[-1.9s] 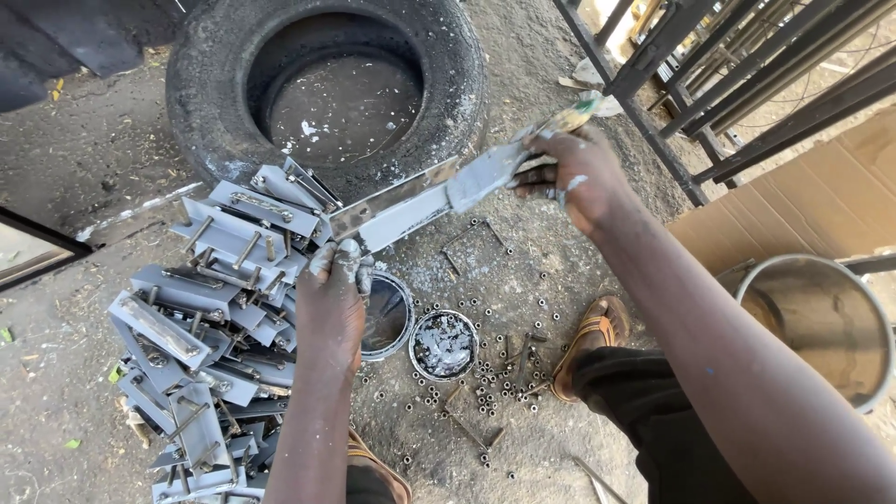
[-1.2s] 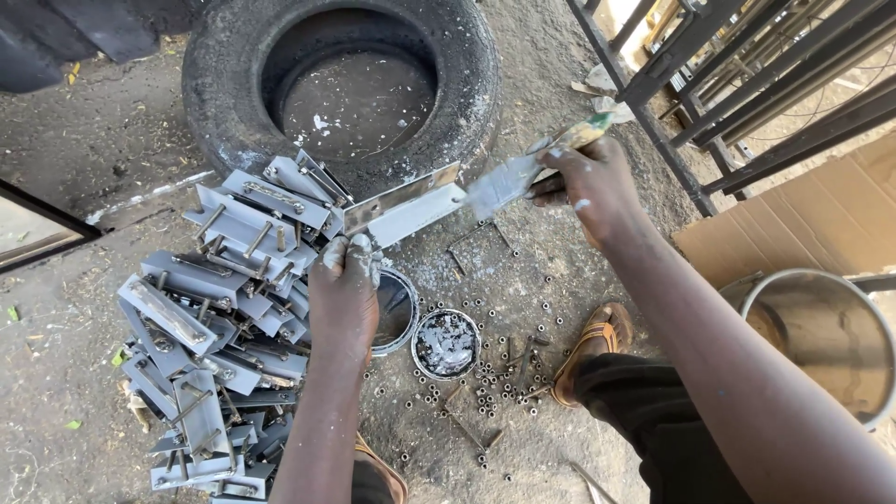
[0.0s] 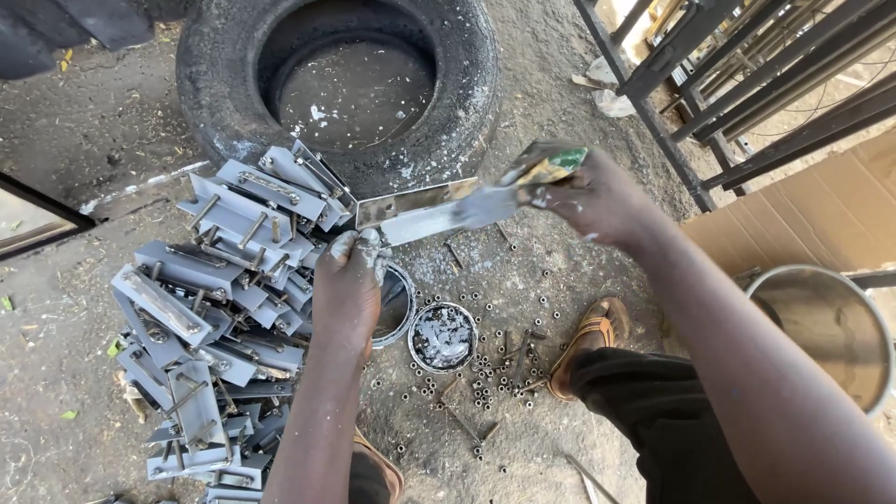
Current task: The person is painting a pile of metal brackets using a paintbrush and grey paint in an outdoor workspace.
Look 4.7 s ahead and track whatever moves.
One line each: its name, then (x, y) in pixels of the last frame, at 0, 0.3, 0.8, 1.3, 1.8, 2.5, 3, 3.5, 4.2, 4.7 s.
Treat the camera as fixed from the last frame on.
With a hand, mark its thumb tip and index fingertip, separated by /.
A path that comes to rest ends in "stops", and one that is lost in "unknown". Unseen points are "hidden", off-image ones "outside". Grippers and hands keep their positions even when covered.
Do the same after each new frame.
grey metal angle bracket: (417, 213) (444, 237) (442, 236) (438, 232) (446, 239) (415, 226) (405, 223) (403, 200) stops
paintbrush with green-tipped handle: (518, 185) (510, 182) (465, 198) (456, 202) (442, 200) (464, 194) (429, 221) (437, 209) (515, 150) (524, 163)
left hand: (366, 245)/(390, 250) (394, 257)/(407, 263) (384, 256)/(388, 257) (385, 248)/(400, 260) (399, 260)/(412, 275) (372, 248)/(383, 254) (370, 249)/(370, 249) (354, 245)/(360, 253) stops
right hand: (524, 194)/(512, 179) (520, 198)/(507, 180) (470, 212)/(463, 188) (473, 213)/(459, 199) (459, 214)/(443, 198) (458, 218)/(451, 195) (458, 234)/(444, 218) (452, 234)/(442, 209) (510, 177)/(516, 150) (537, 182)/(531, 161)

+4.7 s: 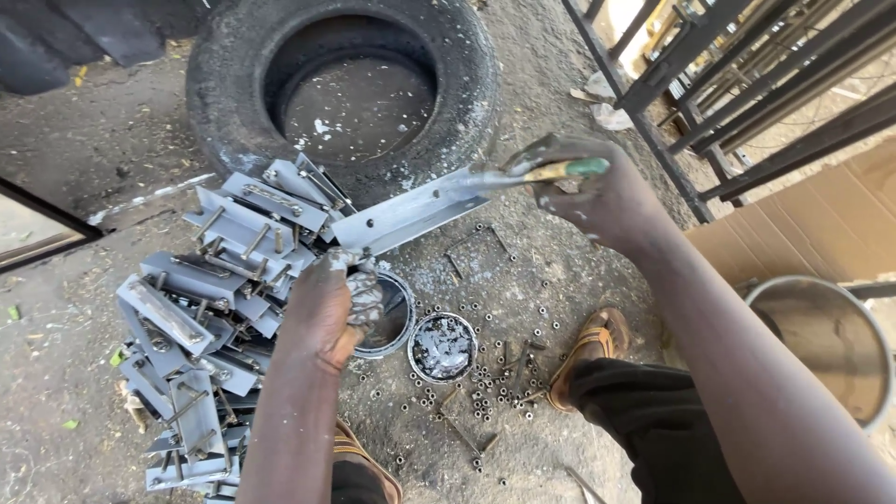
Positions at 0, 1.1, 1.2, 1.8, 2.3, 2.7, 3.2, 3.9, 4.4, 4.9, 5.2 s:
grey metal angle bracket: (409, 213) (423, 228) (421, 225) (426, 226) (424, 229) (432, 239) (467, 254) (416, 215) (411, 212) (265, 217) (215, 230)
paintbrush with green-tipped handle: (521, 176) (517, 191) (509, 195) (511, 194) (499, 189) (470, 214) (469, 212) (501, 181) (539, 163) (363, 303) (367, 304)
left hand: (360, 255)/(363, 263) (377, 243)/(366, 259) (366, 244)/(353, 262) (374, 255)/(379, 261) (367, 255)/(371, 267) (380, 251)/(385, 264) (407, 259)/(410, 268) (379, 256)/(385, 245) (355, 246)/(378, 247) (236, 259)/(248, 246) (188, 274)/(209, 257)
right hand: (534, 195)/(528, 174) (530, 207)/(515, 185) (515, 216)/(502, 203) (524, 212)/(511, 188) (515, 216)/(506, 190) (477, 229)/(464, 204) (488, 232)/(468, 208) (510, 182)/(512, 166) (544, 165)/(542, 157) (362, 304)/(376, 296) (363, 308)/(375, 314)

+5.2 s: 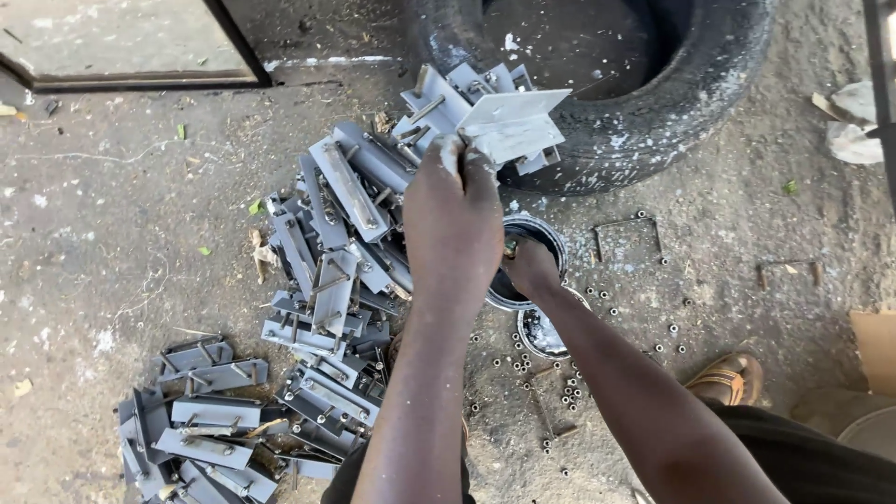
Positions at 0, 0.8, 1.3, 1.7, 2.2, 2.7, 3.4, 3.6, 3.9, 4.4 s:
grey metal angle bracket: (514, 125) (539, 134) (648, 168) (693, 209) (682, 200) (669, 191) (657, 227) (677, 231) (663, 201) (638, 177)
paintbrush with green-tipped handle: (510, 251) (537, 279) (834, 169) (779, 188) (794, 177) (839, 173) (847, 235) (836, 212) (802, 189) (803, 183)
left hand: (477, 166)/(476, 153) (495, 171)/(500, 162) (581, 160)/(568, 163) (625, 218)/(620, 228) (612, 212)/(612, 219) (583, 195)/(588, 197) (587, 236)/(586, 233) (610, 224)/(600, 221) (599, 214)/(594, 218) (576, 212)/(569, 209)
right hand: (505, 253)/(512, 264) (554, 268)/(556, 272) (889, 194)/(851, 174) (831, 175)/(823, 171) (860, 157)/(833, 152) (888, 162)/(865, 152) (879, 253)/(845, 210) (856, 233)/(850, 188) (809, 208)/(811, 171) (826, 204)/(824, 172)

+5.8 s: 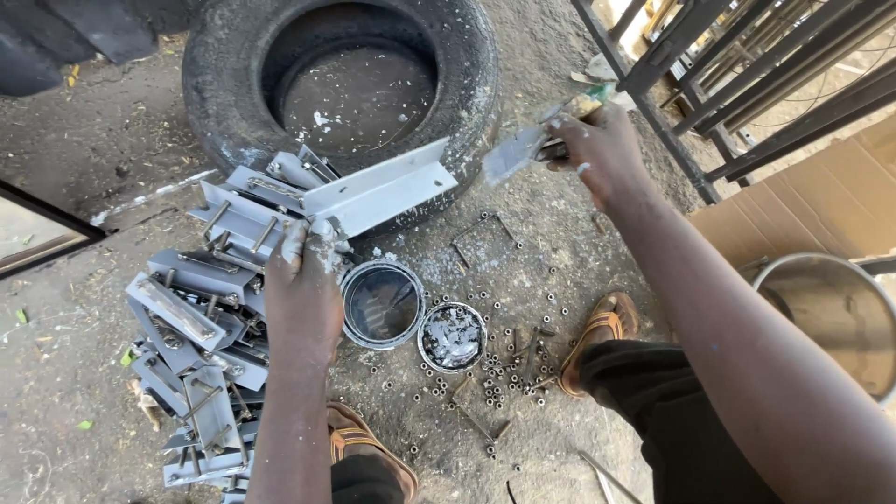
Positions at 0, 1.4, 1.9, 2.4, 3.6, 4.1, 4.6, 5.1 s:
grey metal angle bracket: (381, 190) (416, 247) (451, 261) (452, 255) (410, 262) (412, 259) (418, 256) (445, 254)
paintbrush with green-tipped handle: (546, 136) (469, 294) stops
square metal U-bolt: hidden (494, 336) (548, 192) (513, 196) hidden (530, 299) (559, 306) (559, 306)
rusty square metal U-bolt: hidden hidden (537, 373) (537, 373) (537, 373) (537, 373) (531, 356) (527, 301)
left hand: (319, 228)/(345, 208) (352, 286)/(358, 261) (365, 291)/(385, 258) (366, 282)/(390, 250) (369, 278)/(366, 265) (372, 261)/(375, 276) (382, 267)/(386, 279) (387, 275)/(396, 256)
right hand: (549, 124)/(546, 136) (491, 343)/(486, 340) (558, 156)/(552, 175) (520, 170)/(508, 195) (531, 254)/(527, 263) (538, 288)/(533, 282) (541, 346)/(544, 358) (532, 304)/(534, 305)

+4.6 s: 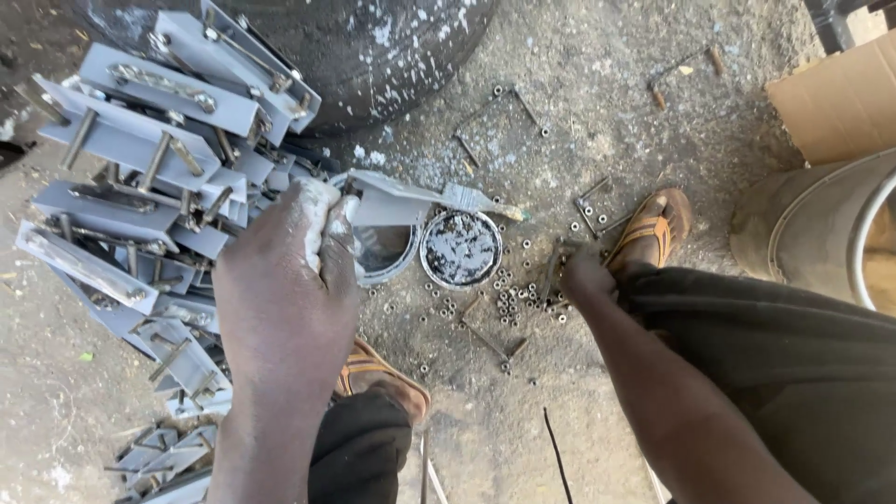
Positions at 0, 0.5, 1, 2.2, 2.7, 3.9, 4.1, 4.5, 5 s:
grey metal angle bracket: (388, 199) (432, 192) (332, 151) (350, 186) (381, 197) (363, 222) (352, 217) (380, 221) (327, 195)
rusty square metal U-bolt: (557, 277) (556, 219) hidden hidden hidden (328, 303) (296, 323) (355, 290) (265, 323)
left hand: (332, 222)/(337, 242) (342, 233)/(352, 200) (221, 229)/(231, 180) (185, 219)/(206, 181) (232, 225)/(253, 185) (248, 226)/(279, 216) (239, 223)/(270, 221) (288, 249)/(297, 228) (300, 238)/(321, 237)
right hand: (569, 259)/(572, 270) (562, 213)/(564, 212) outside (468, 11)/(429, 55) (490, 32)/(442, 61) (437, 142)/(419, 138) (410, 146)/(393, 124) (371, 246)/(383, 167) (351, 255)/(332, 261)

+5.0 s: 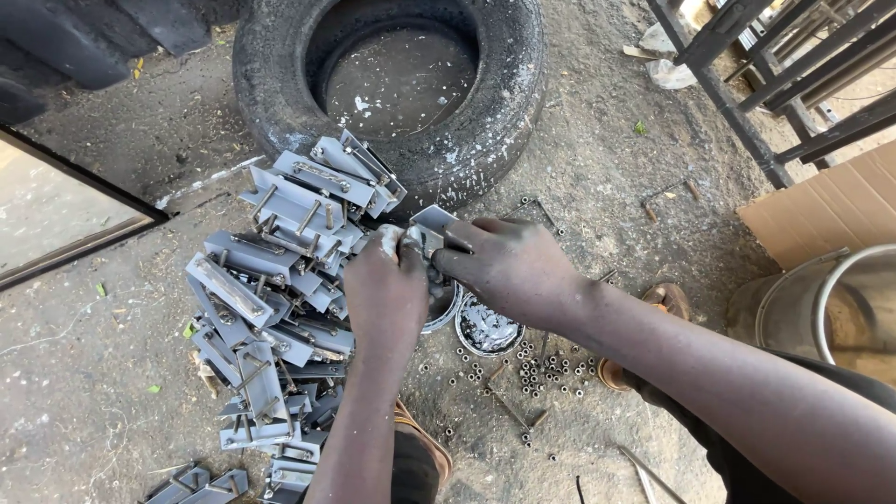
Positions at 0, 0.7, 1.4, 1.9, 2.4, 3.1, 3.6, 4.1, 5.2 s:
grey metal angle bracket: (435, 227) (474, 221) (453, 263) (419, 285) (391, 281) (406, 277) (400, 267) (382, 252) (352, 251)
paintbrush with green-tipped handle: (511, 282) (511, 282) (511, 282) (511, 282) (511, 282) (511, 282) (506, 273) (511, 242) hidden
rusty square metal U-bolt: (431, 255) (465, 229) (442, 258) (410, 280) (384, 252) (391, 258) (376, 250) (357, 240) (315, 233)
left hand: (411, 254)/(419, 259) (451, 249)/(446, 240) (433, 264)/(446, 263) (391, 275)/(396, 268) (380, 281)/(376, 267) (386, 282)/(380, 272) (382, 262)/(375, 251) (367, 246)/(360, 228) (313, 235)/(302, 214)
right hand: (450, 255)/(437, 260) (509, 229)/(512, 217) (508, 221)/(505, 209) (519, 210)/(519, 202) (515, 225)/(509, 211) (531, 295)/(535, 281) (521, 301)/(528, 288) (534, 226)/(532, 230) (428, 294)/(430, 295)

